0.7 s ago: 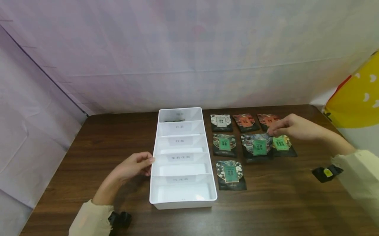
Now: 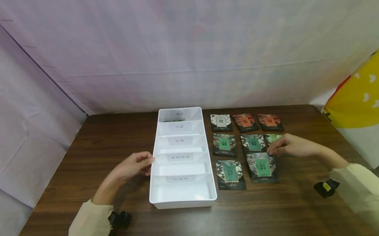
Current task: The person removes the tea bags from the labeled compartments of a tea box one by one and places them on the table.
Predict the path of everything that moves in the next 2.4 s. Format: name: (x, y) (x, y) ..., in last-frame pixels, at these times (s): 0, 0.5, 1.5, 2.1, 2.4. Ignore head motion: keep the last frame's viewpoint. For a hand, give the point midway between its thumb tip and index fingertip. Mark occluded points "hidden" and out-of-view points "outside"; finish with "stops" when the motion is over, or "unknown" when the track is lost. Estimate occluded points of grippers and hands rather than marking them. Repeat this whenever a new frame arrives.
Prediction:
right hand: (273, 151) (273, 157) (268, 144) (246, 127) (231, 121)

